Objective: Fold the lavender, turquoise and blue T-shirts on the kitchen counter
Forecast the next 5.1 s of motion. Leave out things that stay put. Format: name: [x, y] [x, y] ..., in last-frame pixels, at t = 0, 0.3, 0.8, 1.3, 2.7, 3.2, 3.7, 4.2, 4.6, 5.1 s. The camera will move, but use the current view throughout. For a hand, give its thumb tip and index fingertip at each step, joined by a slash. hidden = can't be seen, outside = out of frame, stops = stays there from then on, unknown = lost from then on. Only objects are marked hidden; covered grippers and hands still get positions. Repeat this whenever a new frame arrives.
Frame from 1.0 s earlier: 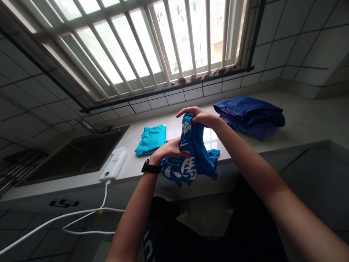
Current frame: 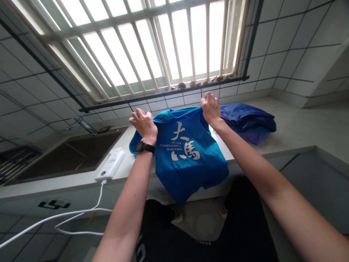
blue marathon T-shirt with white print: [185, 151] [189, 159] [192, 159] [192, 158] [191, 157] [190, 165] [176, 156] [169, 154] [183, 149] [182, 161]
left hand: [150, 120]/[152, 120] [175, 142]/[175, 139] [173, 141]/[176, 141] [176, 137]/[176, 137] [177, 136]/[177, 139] [187, 129]/[185, 128] [154, 103]/[151, 107] [148, 99]/[144, 104] [128, 104]/[129, 105] [144, 126]/[145, 120]
right hand: [204, 108]/[199, 102] [189, 148]/[191, 143] [200, 136]/[200, 134] [196, 133]/[197, 128] [204, 120]/[205, 120] [172, 115]/[179, 108] [187, 145]/[189, 146] [187, 145]/[186, 145] [212, 80]/[210, 83] [192, 139]/[190, 140]

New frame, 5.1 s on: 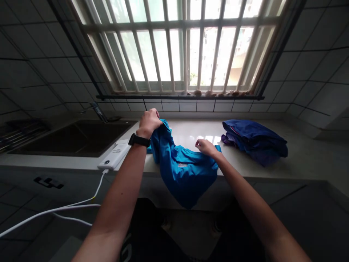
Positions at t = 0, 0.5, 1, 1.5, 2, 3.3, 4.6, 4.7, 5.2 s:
blue marathon T-shirt with white print: [185, 166] [189, 159] [192, 164] [192, 167] [193, 166] [190, 162] [196, 162] [195, 163] [195, 160]
left hand: [157, 124]/[159, 118] [159, 123]/[162, 119] [162, 135]/[163, 129] [176, 150]/[178, 150] [159, 138]/[163, 135] [174, 140]/[174, 134] [175, 142]/[179, 142] [175, 142]/[179, 142] [174, 140]/[176, 137]
right hand: [199, 145]/[196, 146] [215, 136]/[212, 134] [201, 144]/[201, 141] [193, 156]/[193, 152] [196, 147]/[200, 143] [202, 142]/[200, 141] [232, 143]/[232, 141] [225, 143]/[225, 143] [237, 147]/[241, 147]

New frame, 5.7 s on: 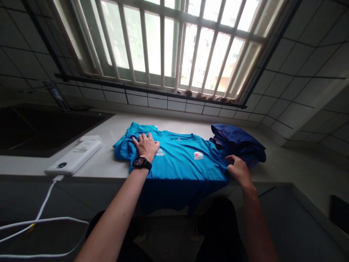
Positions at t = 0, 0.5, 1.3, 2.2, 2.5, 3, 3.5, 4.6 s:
left hand: [156, 140]/[152, 136] [156, 141]/[152, 136] [156, 142]/[151, 137] [156, 142]/[151, 137] [156, 142]/[151, 137] [156, 142]/[151, 137] [155, 143]/[151, 138] [110, 141]/[105, 138]
right hand: [231, 163]/[226, 158] [225, 155]/[224, 157] [217, 162]/[218, 153] [206, 152]/[204, 153] [203, 158]/[199, 153] [193, 147]/[196, 143] [185, 150]/[184, 145] [187, 150]/[184, 147]

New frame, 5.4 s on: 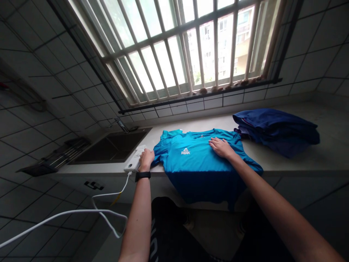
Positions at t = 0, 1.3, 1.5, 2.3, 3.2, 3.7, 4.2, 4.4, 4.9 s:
left hand: [153, 152]/[150, 152] [174, 149]/[172, 146] [182, 159]/[179, 156] [186, 143]/[184, 147] [189, 146]/[184, 151] [186, 148]/[182, 151] [187, 149]/[182, 153] [187, 149]/[183, 153] [184, 138]/[180, 132]
right hand: [210, 144]/[207, 142] [211, 144]/[208, 141] [211, 144]/[208, 142] [211, 143]/[208, 142] [211, 144]/[209, 141] [213, 138]/[212, 140] [212, 133]/[213, 130] [213, 132]/[212, 131] [210, 133]/[206, 131]

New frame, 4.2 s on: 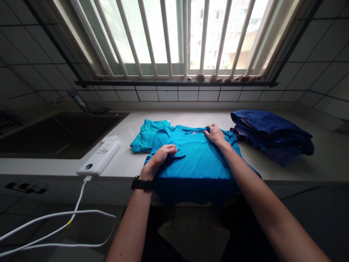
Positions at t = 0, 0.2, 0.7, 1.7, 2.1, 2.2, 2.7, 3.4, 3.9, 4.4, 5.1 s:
blue marathon T-shirt with white print: [195, 162] [195, 163] [193, 163] [195, 164] [196, 165] [196, 164] [197, 162] [193, 144] [194, 155] [199, 160] [199, 164]
left hand: [177, 149]/[170, 154] [177, 149]/[171, 153] [174, 133]/[169, 125] [177, 137]/[176, 138] [180, 143]/[181, 142] [182, 144]/[181, 144] [173, 132]/[177, 133] [165, 88]/[171, 89] [172, 110]/[176, 109] [161, 165]/[170, 164] [161, 150]/[163, 152]
right hand: [204, 131]/[206, 127] [206, 130]/[204, 128] [204, 131]/[199, 128] [212, 130]/[207, 130] [210, 138]/[207, 136] [208, 139]/[207, 137] [210, 134]/[207, 134] [210, 87]/[206, 88] [214, 109]/[207, 105] [242, 171]/[240, 171] [244, 147]/[239, 147]

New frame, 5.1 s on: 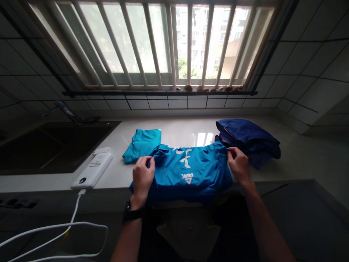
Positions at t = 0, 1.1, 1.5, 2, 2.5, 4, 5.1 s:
blue marathon T-shirt with white print: [187, 172] [185, 163] [184, 164] [185, 169] [185, 171] [180, 167] [180, 164]
left hand: [152, 160]/[154, 162] [173, 155]/[173, 145] [163, 169]/[169, 170] [163, 174]/[165, 167] [152, 169]/[150, 170] [144, 147]/[146, 141] [147, 184]/[152, 187]
right hand: [226, 154]/[222, 154] [200, 147]/[201, 137] [208, 161]/[207, 165] [211, 165]/[208, 158] [214, 160]/[216, 150] [189, 144]/[191, 139] [210, 181]/[210, 184]

